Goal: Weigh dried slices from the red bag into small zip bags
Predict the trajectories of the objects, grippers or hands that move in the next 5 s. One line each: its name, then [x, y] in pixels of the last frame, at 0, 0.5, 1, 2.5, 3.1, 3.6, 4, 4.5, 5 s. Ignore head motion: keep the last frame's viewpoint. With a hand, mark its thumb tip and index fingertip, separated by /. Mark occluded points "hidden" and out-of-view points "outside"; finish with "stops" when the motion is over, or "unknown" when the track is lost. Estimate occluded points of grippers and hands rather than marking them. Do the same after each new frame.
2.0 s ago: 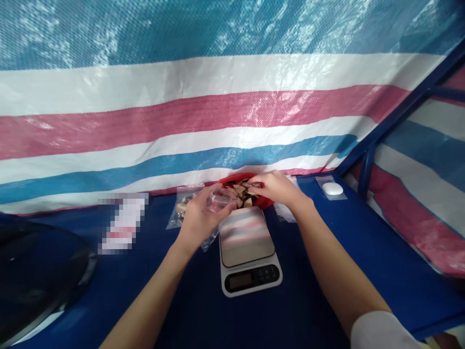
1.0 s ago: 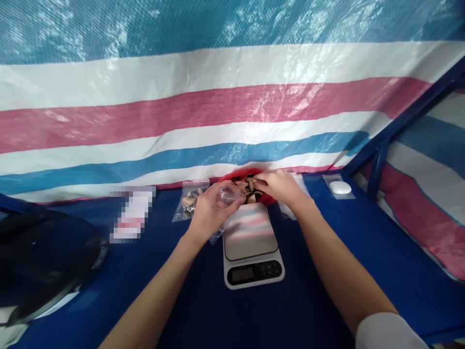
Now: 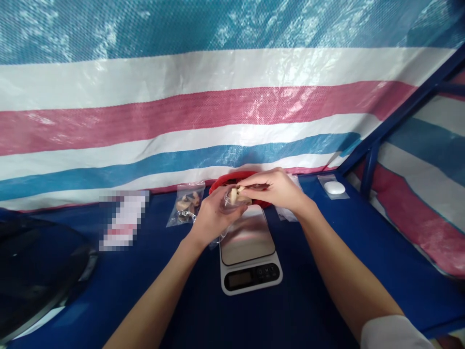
small clear zip bag: [232, 207] [233, 209] [232, 213] [232, 212] [227, 213] [228, 213] [228, 216] [213, 218] [204, 212]
handful of dried slices: [235, 194] [232, 195] [235, 198] [236, 199] [232, 201] [232, 200] [233, 208] hidden hidden
left hand: [247, 206]/[241, 188] [249, 212]/[238, 186] [242, 207]/[237, 185] [245, 213]/[238, 187] [242, 211]/[240, 187] [240, 211]/[239, 187] [240, 217]/[241, 187] [232, 206]/[228, 186] [222, 200]/[218, 185]
right hand: [242, 193]/[236, 190] [236, 195]/[229, 195] [234, 201]/[230, 204] [237, 195]/[239, 202] [237, 204]/[234, 209] [237, 204]/[234, 210] [236, 208]/[244, 220] [249, 194]/[242, 193] [234, 191]/[231, 191]

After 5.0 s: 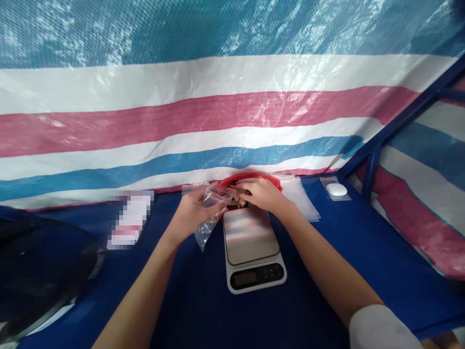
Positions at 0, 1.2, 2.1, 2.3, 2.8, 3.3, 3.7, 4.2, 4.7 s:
small clear zip bag: [211, 213] [221, 214] [225, 212] [225, 211] [225, 208] [229, 208] [232, 215] [229, 212] [231, 208]
handful of dried slices: hidden [245, 186] [231, 201] [229, 203] [231, 196] [233, 200] hidden hidden hidden
left hand: [228, 201]/[224, 186] [238, 206]/[235, 189] [244, 210]/[237, 182] [244, 209]/[236, 181] [240, 205]/[231, 180] [245, 211]/[237, 183] [232, 193]/[232, 198] [225, 188]/[225, 189] [242, 204]/[234, 183]
right hand: [239, 192]/[235, 192] [250, 185]/[245, 177] [236, 206]/[227, 203] [237, 205]/[226, 199] [243, 195]/[235, 191] [241, 196]/[240, 199] [239, 198]/[238, 198] [238, 205]/[236, 206] [242, 200]/[238, 198]

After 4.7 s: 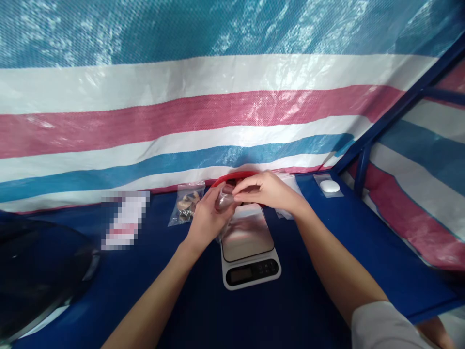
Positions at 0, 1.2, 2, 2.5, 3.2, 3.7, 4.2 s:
small clear zip bag: [225, 207] [212, 207] [202, 211] [203, 212] [205, 212] [214, 211] [216, 217]
handful of dried slices: hidden hidden hidden hidden [228, 195] [233, 185] [221, 201]
left hand: [236, 203]/[229, 182] [221, 194]/[214, 184] [210, 198]/[208, 190] [211, 197]/[209, 189] [213, 199]/[212, 189] [228, 204]/[226, 190] [236, 211]/[232, 192]

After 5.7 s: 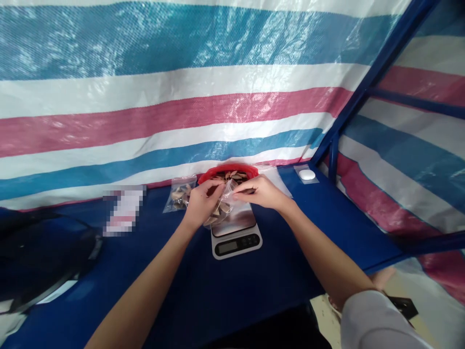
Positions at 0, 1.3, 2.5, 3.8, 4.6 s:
left hand: [225, 185]/[225, 185] [205, 222]/[206, 210] unknown
right hand: [233, 197]/[231, 196] [266, 203]/[262, 196] unknown

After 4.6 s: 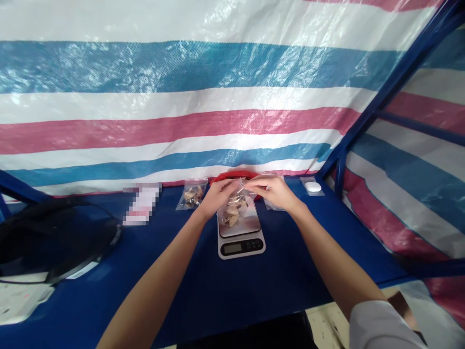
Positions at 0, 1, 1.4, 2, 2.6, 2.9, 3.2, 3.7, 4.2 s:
left hand: [241, 182]/[244, 182] [233, 180]/[233, 185] [231, 186]/[229, 189] [229, 187]/[227, 188] [231, 187]/[229, 188] [233, 187]/[230, 189] [233, 186]/[230, 189] stops
right hand: [250, 187]/[243, 187] [246, 179]/[244, 182] [247, 184]/[245, 187] [249, 185]/[249, 189] [246, 183]/[247, 188] [245, 184]/[246, 188] [244, 184]/[245, 187] [241, 184]/[242, 187] [240, 187]/[240, 189]

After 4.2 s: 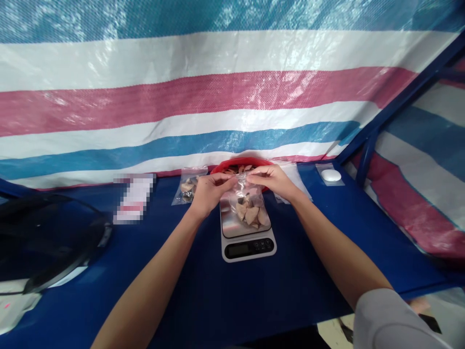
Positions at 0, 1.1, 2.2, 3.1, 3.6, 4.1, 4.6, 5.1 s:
left hand: [240, 180]/[237, 182] [243, 182]/[241, 183] [247, 187]/[244, 187] [241, 186]/[239, 187] [243, 185]/[240, 185] [246, 187]/[243, 188] [246, 186]/[243, 188] [236, 186]/[235, 189]
right hand: [246, 180]/[245, 181] [248, 181]/[247, 182] [249, 188]/[250, 190] [251, 182]/[252, 188] [247, 186]/[247, 190] [245, 187]/[245, 190] [249, 187]/[247, 189] [253, 180]/[250, 182]

